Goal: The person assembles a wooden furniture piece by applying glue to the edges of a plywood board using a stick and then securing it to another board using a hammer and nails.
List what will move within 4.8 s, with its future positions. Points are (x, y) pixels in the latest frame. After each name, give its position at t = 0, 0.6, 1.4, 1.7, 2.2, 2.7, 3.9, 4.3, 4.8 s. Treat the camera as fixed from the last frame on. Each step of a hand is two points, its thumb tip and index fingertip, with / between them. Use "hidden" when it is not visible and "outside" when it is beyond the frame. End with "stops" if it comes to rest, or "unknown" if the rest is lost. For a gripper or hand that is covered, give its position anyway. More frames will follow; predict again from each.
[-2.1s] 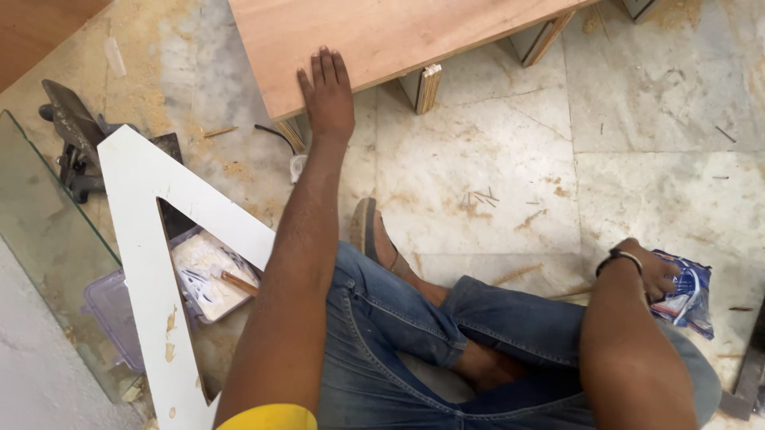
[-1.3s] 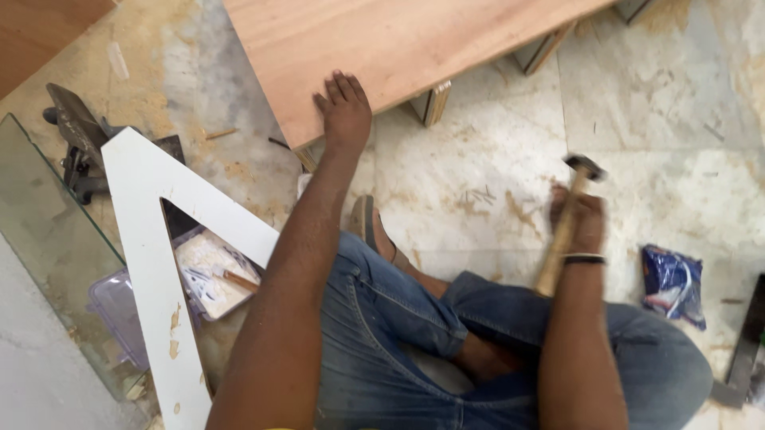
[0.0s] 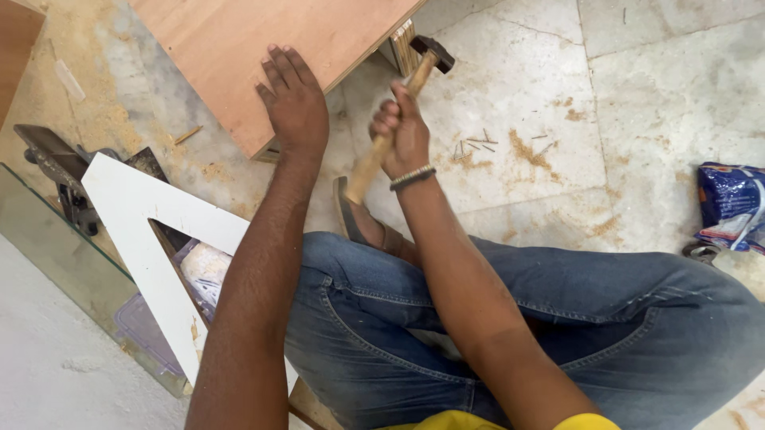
wooden-handled hammer: (397, 115) (415, 157) (378, 125) (373, 122) (411, 167) (390, 87) (384, 167) (404, 143) (360, 115)
left hand: (306, 87)/(283, 50) (330, 92)/(292, 28) (330, 95)/(291, 24) (327, 95)/(291, 25) (306, 83)/(289, 29) (322, 97)/(292, 33) (326, 94)/(294, 30) (317, 87)/(293, 33) (342, 75)/(295, 31)
right hand: (405, 93)/(399, 91) (413, 136)/(427, 134) (385, 96)/(390, 86) (376, 97)/(379, 88) (409, 149)/(399, 146) (393, 109)/(394, 88) (367, 163)/(370, 175) (407, 115)/(395, 122) (378, 87)/(371, 96)

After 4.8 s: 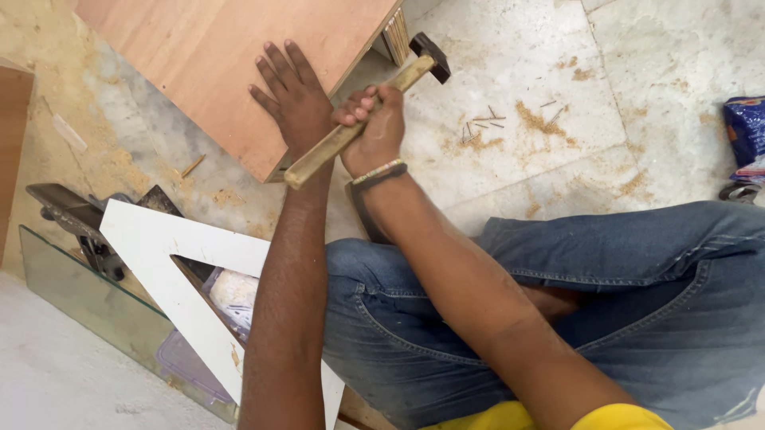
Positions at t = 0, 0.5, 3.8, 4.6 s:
wooden-handled hammer: (363, 115) (350, 105) (567, 90) (567, 90)
large plywood board: (239, 60) (239, 60) hidden outside
right hand: (378, 83)/(372, 94) (368, 73)/(361, 87) (447, 102)/(435, 101) (442, 105)/(428, 108)

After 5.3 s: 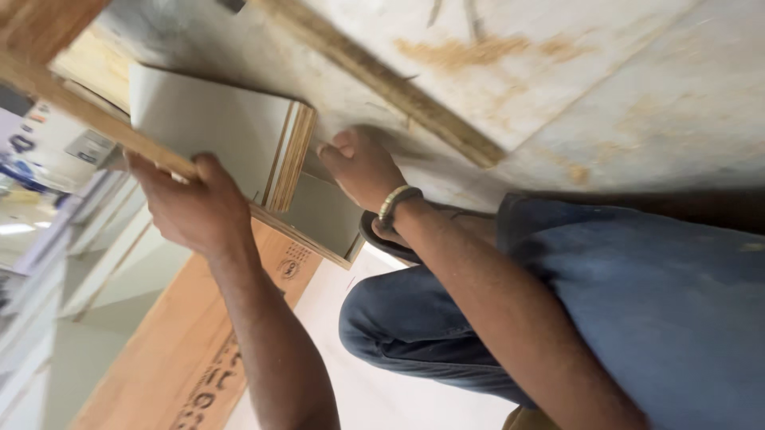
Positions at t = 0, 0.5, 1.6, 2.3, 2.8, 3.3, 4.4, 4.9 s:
wooden-handled hammer: (359, 66) (359, 66) (359, 66) (400, 66) (386, 22) (325, 74) (327, 176) (327, 176)
large plywood board: (132, 141) (232, 190) (228, 185) (229, 338) (264, 365) stops
small white-faced plywood divider: (221, 134) (292, 157) (303, 162) (309, 197) stops
left hand: (196, 169)/(125, 151) (297, 267)/(324, 242) (306, 240)/(320, 218) (305, 227)/(227, 234) (303, 202)/(240, 212) (295, 207)/(251, 206) (295, 212)/(257, 207) unknown
right hand: (327, 144)/(333, 147) (300, 130)/(301, 135) (308, 137)/(305, 144) (322, 95)/(324, 81) (384, 81)/(385, 32) (377, 109)/(344, 75) (310, 198)/(293, 183) (376, 95)/(359, 58)

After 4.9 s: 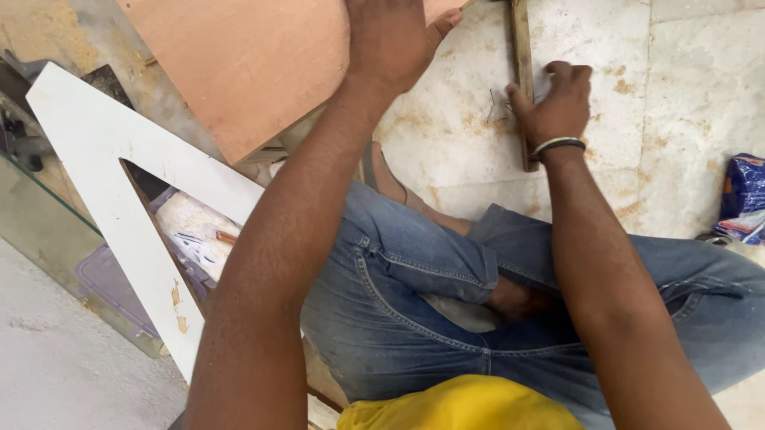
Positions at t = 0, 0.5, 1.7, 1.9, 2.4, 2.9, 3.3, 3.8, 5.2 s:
wooden-handled hammer: (522, 69) (529, 141) (470, 137) (536, 169) (643, 83) (607, 95) stops
right hand: (516, 86)/(553, 71) (526, 145)/(528, 159) (462, 136)/(451, 153) (528, 166)/(517, 184) (638, 110)/(649, 107) (622, 123)/(635, 112) (764, 216)/outside (710, 176)/(712, 172) (565, 114)/(561, 117)

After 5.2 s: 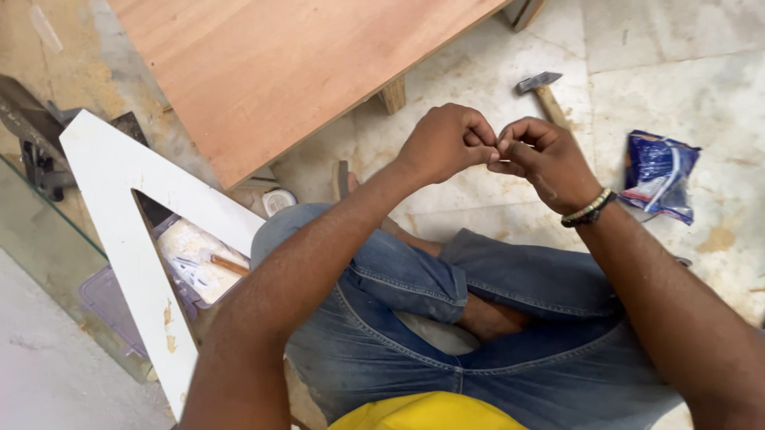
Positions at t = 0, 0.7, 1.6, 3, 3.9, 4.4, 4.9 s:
wooden-handled hammer: (557, 117) (562, 143) (566, 106) (505, 70) (492, 82) (590, 147) (619, 120)
small metal nail: (497, 147) (378, 24) hidden hidden hidden hidden hidden
left hand: (494, 158)/(484, 147) (376, 32)/(377, 31) (378, 29)/(379, 33) (379, 31)/(375, 32) (384, 39)/(377, 36) (376, 36)/(359, 50) (366, 38)/(355, 43)
right hand: (504, 143)/(501, 145) (555, 160)/(577, 149) (549, 118)/(549, 111) (501, 112)/(498, 38) (489, 107)/(466, 32) (598, 165)/(599, 97) (627, 149)/(630, 72)

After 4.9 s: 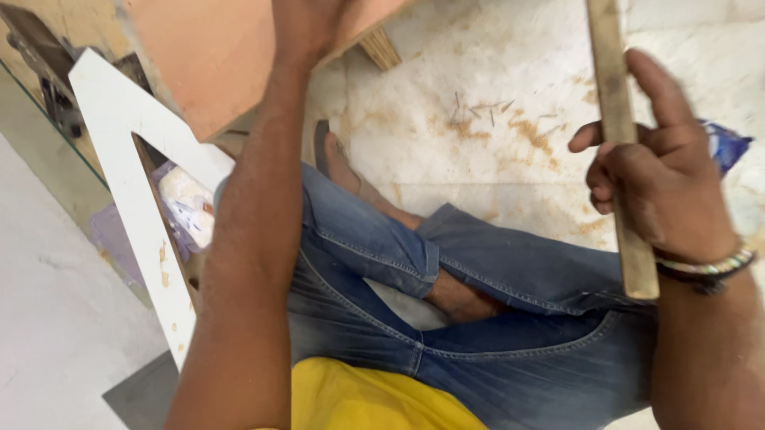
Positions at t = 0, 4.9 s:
wooden-handled hammer: (616, 107) (402, 63)
left hand: outside (364, 18)/(354, 30)
right hand: (610, 144)/(628, 48) (413, 100)/(427, 78)

